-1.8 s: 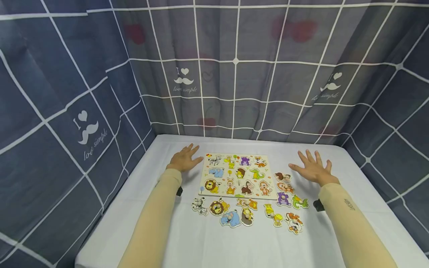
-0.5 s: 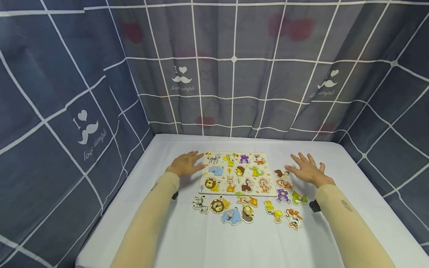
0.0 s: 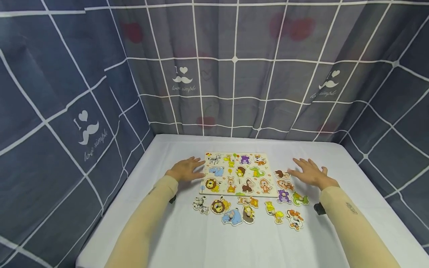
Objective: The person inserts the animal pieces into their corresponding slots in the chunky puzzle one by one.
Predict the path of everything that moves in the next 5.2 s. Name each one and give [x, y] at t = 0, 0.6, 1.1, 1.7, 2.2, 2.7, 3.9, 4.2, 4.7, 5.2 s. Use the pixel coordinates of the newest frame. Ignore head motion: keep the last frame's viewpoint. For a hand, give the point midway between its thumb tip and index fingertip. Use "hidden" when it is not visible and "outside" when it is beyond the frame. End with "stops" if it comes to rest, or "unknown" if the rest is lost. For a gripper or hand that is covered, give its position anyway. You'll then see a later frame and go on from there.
left hand: [202, 170] [205, 177] [204, 180] unknown
right hand: [291, 165] [289, 169] [290, 173] [290, 174] [291, 174] [290, 176] [287, 176] stops

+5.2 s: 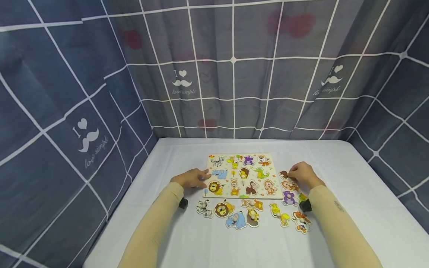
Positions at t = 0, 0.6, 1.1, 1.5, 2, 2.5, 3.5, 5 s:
brown ostrich puzzle piece: [286, 174] [286, 174] [285, 175] [285, 175] [285, 175] [286, 175] [281, 177] [275, 180]
right hand: [289, 177] [290, 177] [290, 177] [290, 178] [290, 177] [290, 177] [285, 177] [277, 180]

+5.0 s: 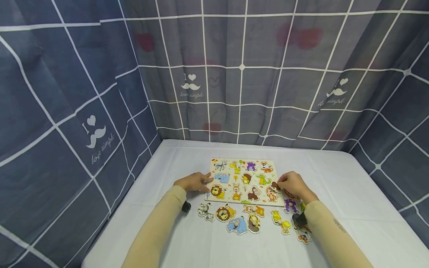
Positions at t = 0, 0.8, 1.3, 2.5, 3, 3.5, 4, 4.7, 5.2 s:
brown ostrich puzzle piece: [277, 186] [273, 188] [271, 187] [266, 185] [263, 186] [260, 187] [257, 187] [255, 191] [254, 194]
right hand: [279, 187] [274, 188] [273, 187] [269, 186] [265, 186] [261, 186] [259, 186] [257, 190] [257, 193]

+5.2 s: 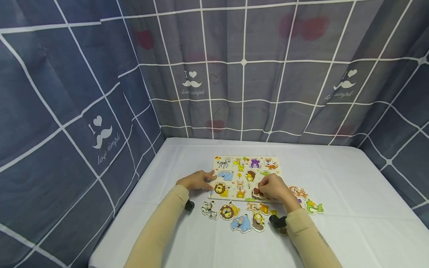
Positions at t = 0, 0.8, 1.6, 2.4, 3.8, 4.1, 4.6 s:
right hand: [261, 191] [259, 193] [259, 194] [259, 202] [256, 211] stops

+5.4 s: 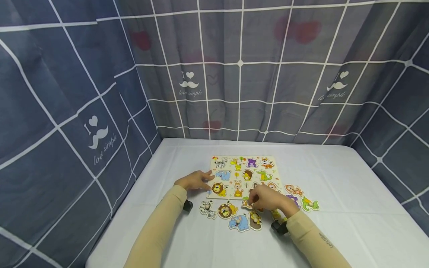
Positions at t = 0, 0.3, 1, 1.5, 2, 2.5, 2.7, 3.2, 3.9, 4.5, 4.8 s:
orange kangaroo puzzle piece: [251, 205] [251, 204] [251, 200] [250, 198] [251, 199] [250, 199] [250, 198] [249, 197] [246, 194] [242, 192] [240, 191]
right hand: [251, 208] [251, 207] [247, 202] [248, 200] [247, 199] [247, 198] [247, 198] [246, 197] [243, 193] [239, 191] [237, 190]

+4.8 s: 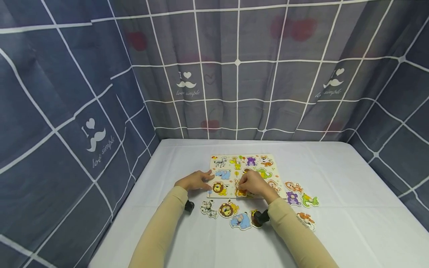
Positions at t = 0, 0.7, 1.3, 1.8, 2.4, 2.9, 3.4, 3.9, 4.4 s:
right hand: [238, 189] [236, 188] [235, 189] [235, 189] [235, 189] [237, 190] [238, 190] [242, 188] [250, 186]

